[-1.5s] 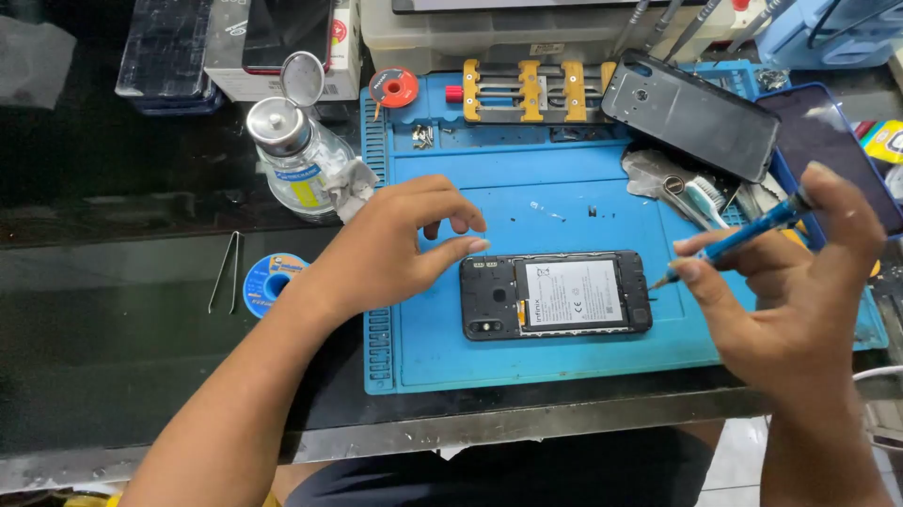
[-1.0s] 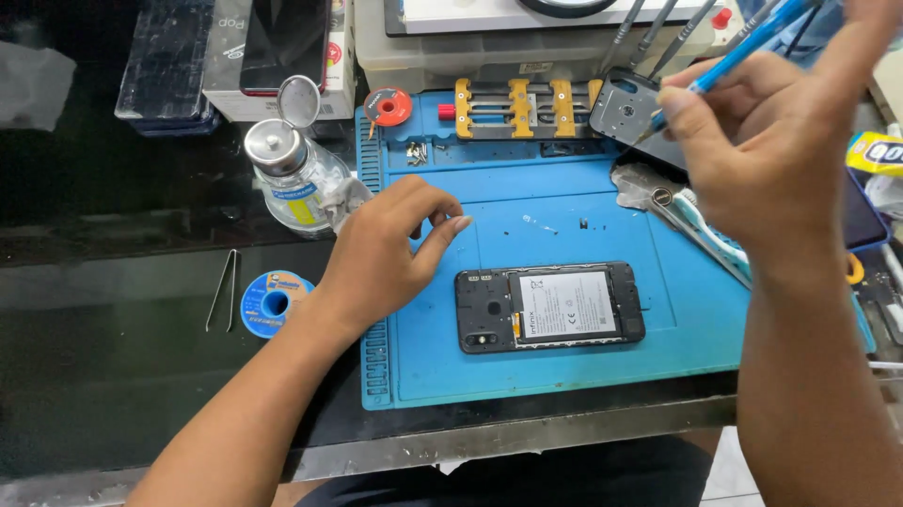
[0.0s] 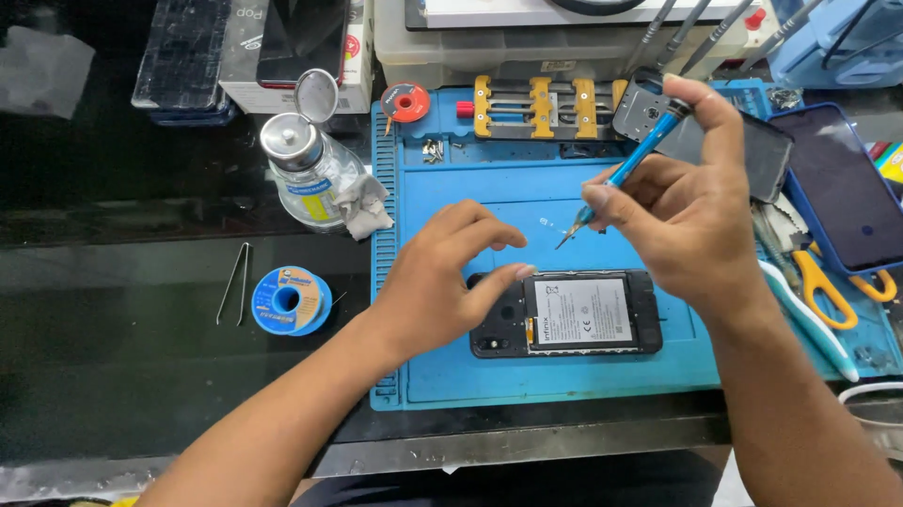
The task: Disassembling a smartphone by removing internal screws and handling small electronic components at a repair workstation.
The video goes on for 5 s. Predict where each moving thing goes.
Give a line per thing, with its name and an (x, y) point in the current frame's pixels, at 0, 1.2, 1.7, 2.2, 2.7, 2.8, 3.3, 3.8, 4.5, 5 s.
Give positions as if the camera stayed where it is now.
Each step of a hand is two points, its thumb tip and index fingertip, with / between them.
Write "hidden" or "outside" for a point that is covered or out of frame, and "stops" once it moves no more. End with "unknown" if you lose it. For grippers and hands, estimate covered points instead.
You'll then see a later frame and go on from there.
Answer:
blue precision screwdriver: (625, 170) (590, 195) (588, 195) (682, 179) (752, 308) (746, 310) (735, 309) stops
left hand: (526, 271)/(519, 248) (530, 272)/(520, 268) (529, 274)/(517, 267) (528, 272)/(523, 248) stops
right hand: (591, 192)/(657, 92) (549, 233)/(628, 124) (544, 236)/(621, 128) (628, 207)/(745, 84) (702, 312)/(814, 253) (697, 314)/(807, 256) (690, 316)/(794, 255) stops

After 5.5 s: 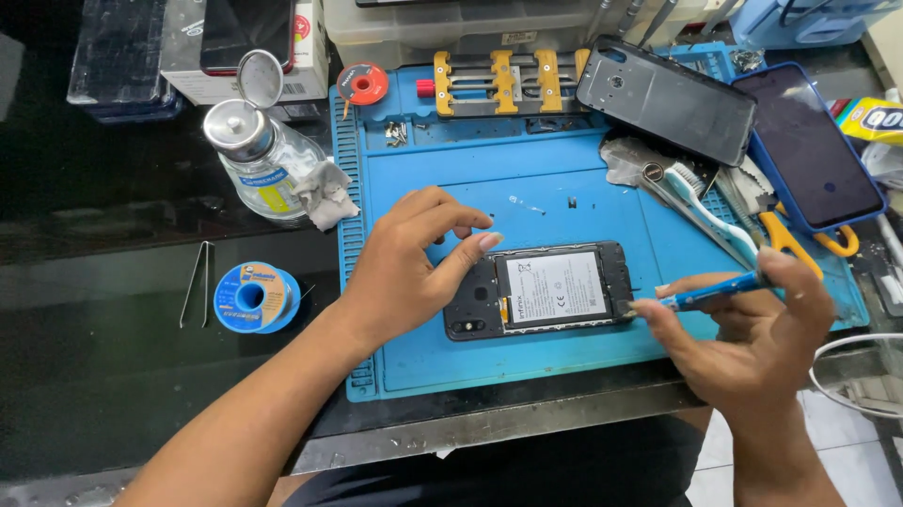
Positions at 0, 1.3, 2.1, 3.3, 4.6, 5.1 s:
blue precision screwdriver: (705, 294) (687, 302) (710, 80) (652, 142) (577, 198) (573, 201)
left hand: (490, 239)/(489, 230) (483, 229)/(482, 221) (469, 219)/(466, 218) (470, 216)/(466, 220) (505, 247)/(484, 251) (505, 249)/(483, 256)
right hand: (646, 316)/(756, 265) (643, 337)/(733, 266) (664, 101)/outside (619, 155)/(683, 60) (548, 219)/(626, 122) (544, 221)/(621, 125)

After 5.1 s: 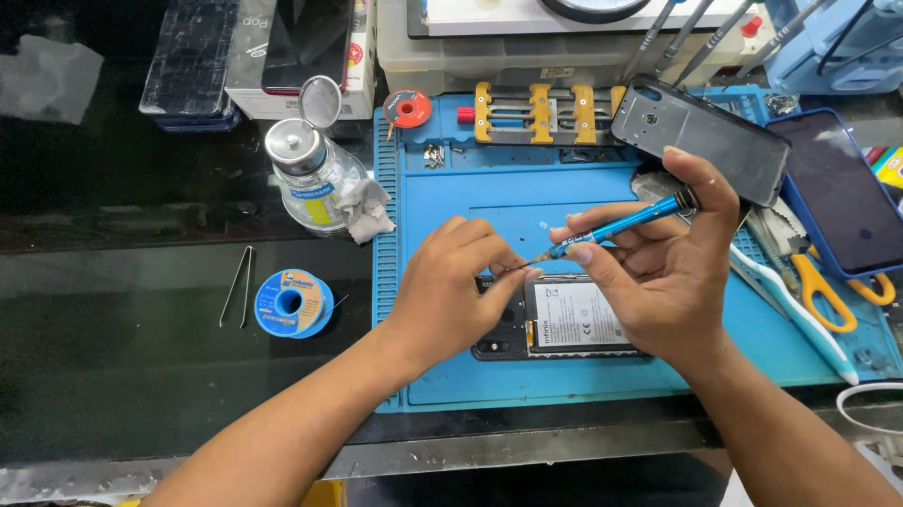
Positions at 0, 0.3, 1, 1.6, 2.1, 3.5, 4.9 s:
blue precision screwdriver: (605, 232) (603, 233) (645, 228) (558, 299) (546, 323) (542, 320) (532, 340)
left hand: (533, 273)/(511, 278) (533, 273)/(513, 275) (500, 229)/(503, 230) (489, 216)/(492, 237) (491, 217)/(495, 235) (485, 212)/(490, 230) (475, 204)/(487, 220)
right hand: (575, 249)/(657, 164) (573, 253)/(653, 171) (605, 252)/(703, 159) (532, 333)/(565, 254) (513, 358)/(547, 297) (508, 361)/(539, 292) (520, 362)/(527, 320)

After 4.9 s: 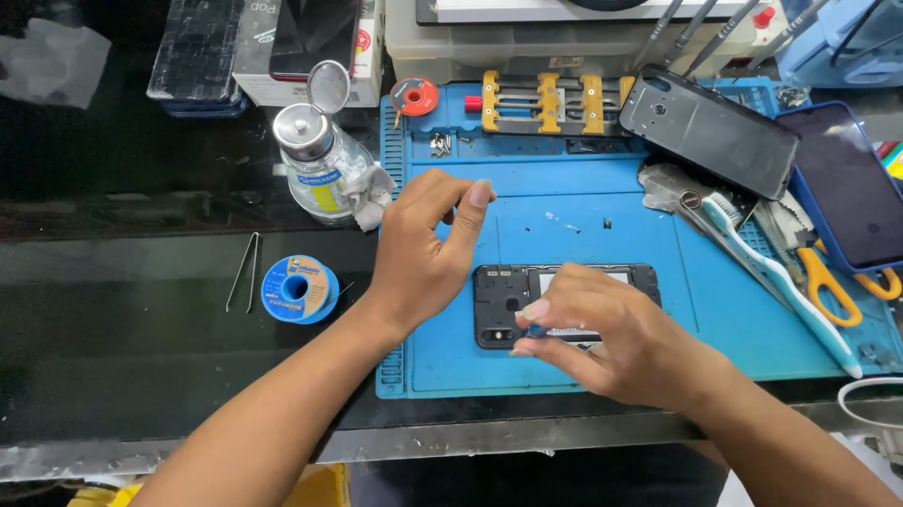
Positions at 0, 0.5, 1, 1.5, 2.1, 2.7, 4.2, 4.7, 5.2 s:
blue precision screwdriver: (538, 328) (811, 153) (775, 142) (625, 188) (628, 186) (608, 196) (593, 237) (528, 280) (514, 292)
left hand: (483, 192)/(494, 209) (491, 199)/(492, 215) (491, 205)/(492, 220) (490, 203)/(493, 218) (533, 254)/(528, 232) (535, 258)/(528, 254) (482, 204)/(492, 201) (480, 193)/(483, 198) (483, 194)/(486, 202)
right hand: (525, 350)/(533, 308) (776, 155)/(831, 122) (762, 160)/(749, 137) (606, 195)/(655, 128) (620, 174)/(682, 118) (594, 189)/(655, 128) (569, 247)/(637, 170) (504, 302)/(542, 229) (495, 316)/(524, 244)

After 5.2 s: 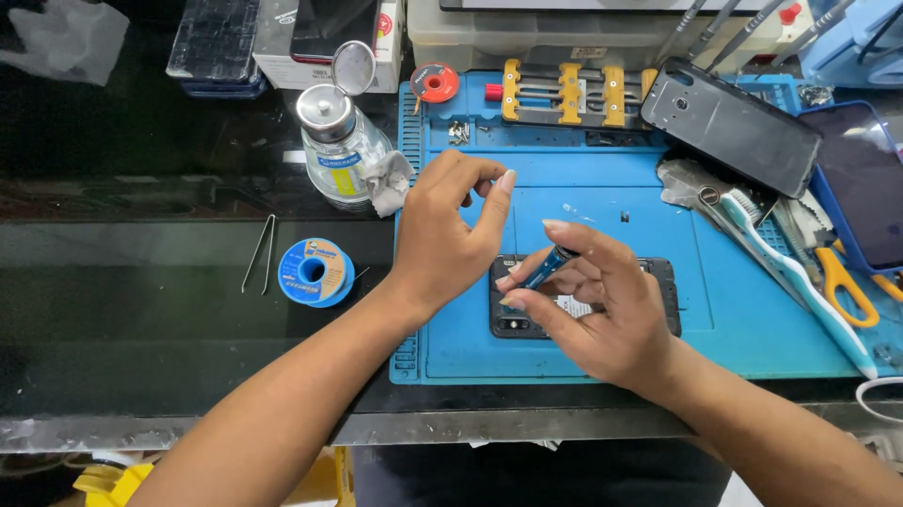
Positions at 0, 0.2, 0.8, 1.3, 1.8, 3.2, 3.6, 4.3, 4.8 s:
blue precision screwdriver: (536, 277) (528, 288) (512, 289) (514, 288) (524, 279) (517, 287) (508, 291) (515, 298) (668, 204)
left hand: (507, 180)/(509, 188) (507, 180)/(509, 188) (497, 175)/(497, 190) (493, 168)/(493, 185) stops
right hand: (515, 302)/(550, 229) (504, 318)/(536, 245) (491, 326)/(503, 255) (491, 324)/(501, 254) (493, 325)/(509, 242) (488, 328)/(507, 250) (495, 324)/(493, 253) (491, 325)/(499, 257) (657, 225)/(648, 183)

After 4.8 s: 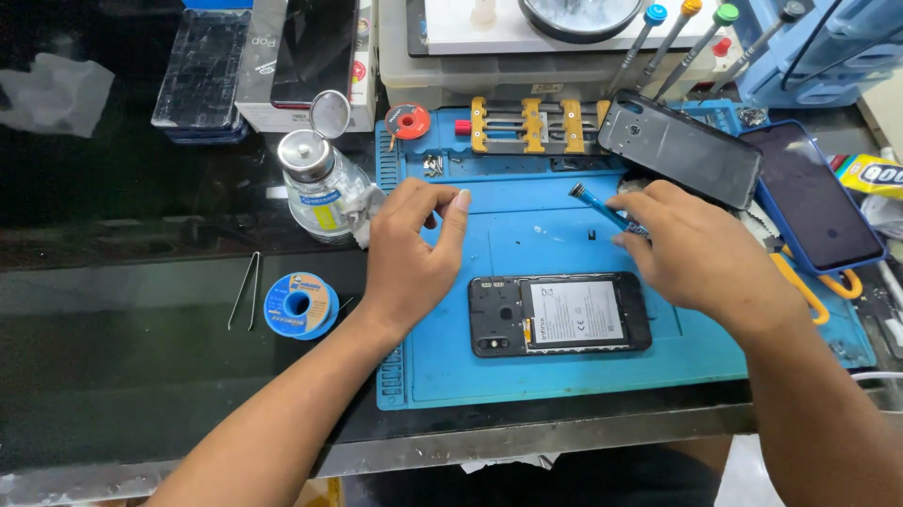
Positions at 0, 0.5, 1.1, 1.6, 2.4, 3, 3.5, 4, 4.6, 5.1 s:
blue precision screwdriver: (621, 221) (604, 246) (604, 246) (604, 246) (604, 246) (604, 246) (604, 246) (604, 246) hidden hidden
small magnet covered in tiny screws: (753, 117) (750, 119) (747, 120) (757, 117) (530, 223) (506, 226) (502, 220) (500, 220) (499, 223) (491, 211)
left hand: (462, 198)/(464, 214) (461, 198)/(464, 212) (460, 199)/(462, 215) (460, 201)/(462, 217) (525, 262)/(520, 200) (510, 247)/(513, 212) (509, 243)/(510, 210) (508, 243)/(510, 214) (504, 241)/(507, 218) (497, 232)/(494, 207)
right hand: (621, 240)/(611, 201) (753, 106)/(782, 94) (741, 113)/(756, 111) (751, 100)/(759, 109) (543, 216)/(521, 209) (538, 215)/(512, 217) (537, 220)/(534, 211) (531, 234)/(522, 220) (531, 235)/(522, 224) (547, 229)/(537, 220)

